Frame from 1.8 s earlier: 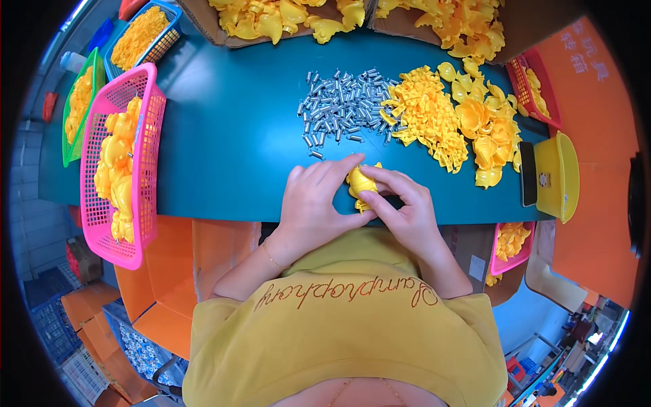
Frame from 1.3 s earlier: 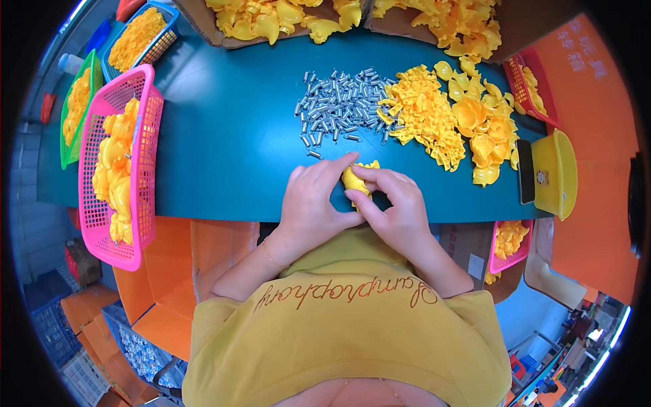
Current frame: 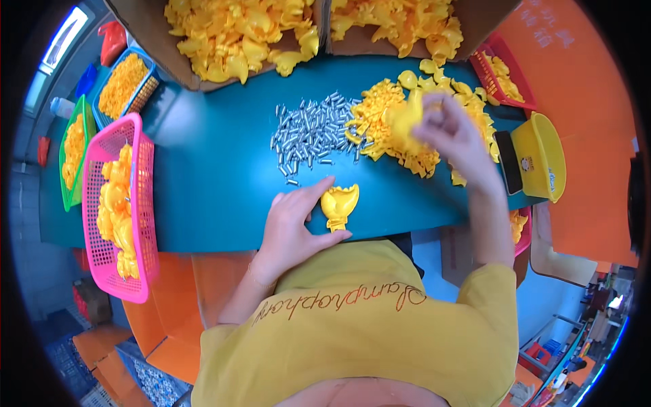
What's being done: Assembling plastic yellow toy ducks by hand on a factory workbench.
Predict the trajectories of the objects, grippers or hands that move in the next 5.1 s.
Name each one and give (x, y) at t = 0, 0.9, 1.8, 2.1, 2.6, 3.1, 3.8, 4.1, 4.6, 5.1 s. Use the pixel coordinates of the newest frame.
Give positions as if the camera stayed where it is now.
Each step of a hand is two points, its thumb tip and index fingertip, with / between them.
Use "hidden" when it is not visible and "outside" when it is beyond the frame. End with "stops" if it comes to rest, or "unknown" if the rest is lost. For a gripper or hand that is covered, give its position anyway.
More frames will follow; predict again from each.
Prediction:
yellow duck body shell: (339, 208) (336, 213) (338, 212) (338, 210) (340, 210) (340, 209) (338, 208) (342, 208) (339, 226) (338, 217)
matching yellow duck half shell: (406, 122) (358, 214) (350, 209) (348, 208) (347, 208) (346, 207) (344, 207) (344, 206) (340, 223) (339, 214)
left hand: (345, 239)/(333, 179) (341, 238)/(334, 180) (343, 233)/(336, 180) (345, 233)/(336, 179) (345, 234)/(337, 179) (345, 233)/(338, 178) (345, 231)/(335, 177) (341, 235)/(328, 188) (344, 257)/(337, 203) (342, 233)/(335, 200)
right hand: (415, 129)/(412, 101) (357, 246)/(355, 196) (351, 240)/(347, 195) (348, 238)/(344, 193) (351, 240)/(344, 194) (349, 238)/(344, 193) (356, 232)/(343, 188) (350, 235)/(355, 192) (354, 244)/(350, 205) (343, 233)/(336, 201)

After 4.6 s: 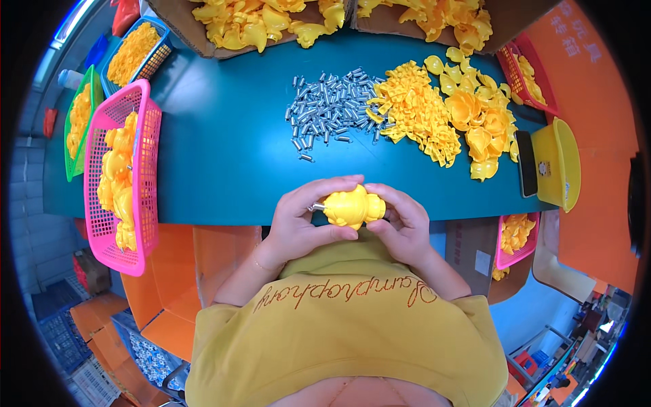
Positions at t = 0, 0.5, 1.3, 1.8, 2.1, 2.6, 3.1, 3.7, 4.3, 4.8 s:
yellow duck body shell: (352, 207) (351, 198) (193, 157) (112, 201) (110, 230) stops
matching yellow duck half shell: (353, 203) (352, 194) (195, 152) (112, 199) (110, 228) stops
yellow duck body shell: (307, 34) (307, 34) (307, 34) (307, 34) (307, 34) (309, 30) (344, 202) (344, 202) (348, 201) (350, 203)
small yellow plastic part: hidden hidden hidden (398, 139) (381, 173) (385, 173) (355, 188) (348, 183) hidden hidden
small metal pin: (343, 139) (343, 139) (343, 139) (343, 139) (343, 139) (343, 139) (343, 139) (343, 139) (343, 139) (353, 164)
left hand: (353, 241)/(351, 183) (353, 215)/(349, 179) (191, 176)/(171, 164) (112, 185)/(94, 172) (288, 62)/(292, 41) (296, 35)/(302, 19) (345, 191)/(347, 178) (348, 232)/(340, 177) (347, 232)/(340, 177) (347, 235)/(339, 170)
right hand: (365, 228)/(364, 186) (354, 215)/(350, 180) (394, 162)/(398, 148) (403, 141)/(406, 134) (379, 179)/(376, 161) (391, 181)/(392, 172) (365, 196)/(362, 189) (358, 188)/(355, 182) (363, 169)/(354, 156) (362, 170)/(359, 159)

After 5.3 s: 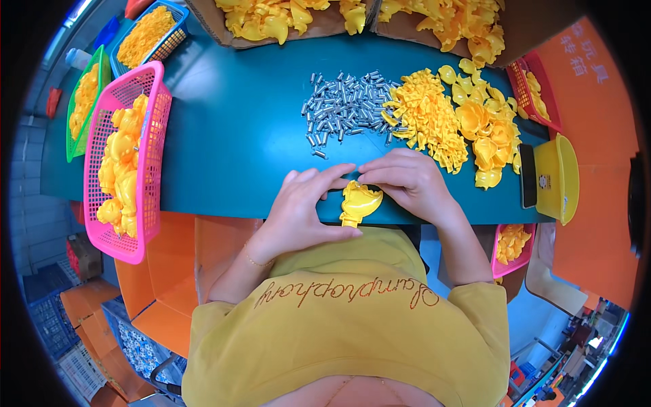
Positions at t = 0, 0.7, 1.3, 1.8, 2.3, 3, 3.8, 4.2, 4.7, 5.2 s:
yellow duck body shell: (359, 202) (357, 204) (348, 207) (348, 201) (354, 188) (355, 188) (361, 190) stops
rounded yellow plastic piece: hidden hidden hidden hidden (488, 158) (451, 157) (393, 187) (361, 186) (360, 185) (354, 185)
left hand: (354, 235)/(354, 165) (355, 236)/(356, 166) (355, 233)/(354, 175) (349, 231)/(342, 173) (357, 220)/(350, 168) (358, 218)/(348, 166) (364, 218)/(356, 167) (366, 212)/(359, 166) stops
right hand: (372, 185)/(364, 179) (369, 191)/(356, 183) (351, 196)/(350, 190) (342, 191)/(347, 168) (477, 147)/(485, 146) (444, 173)/(465, 142) (397, 197)/(397, 167) (361, 201)/(361, 173) (358, 202)/(361, 175) (356, 193)/(357, 174)

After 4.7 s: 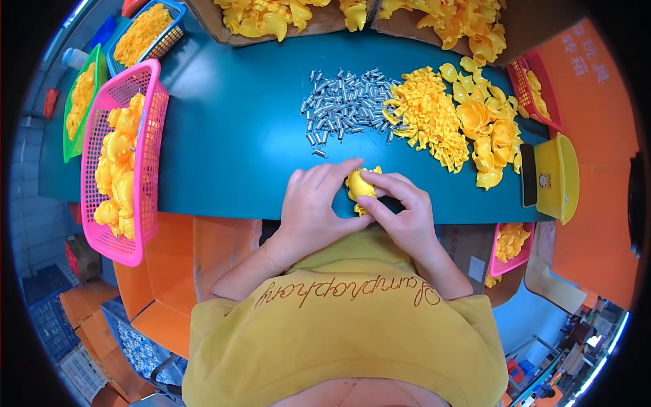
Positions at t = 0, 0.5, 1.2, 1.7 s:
right hand: (359, 202)/(362, 174) (357, 193)/(358, 173) (397, 202)/(390, 164) (432, 15)/(435, 3)

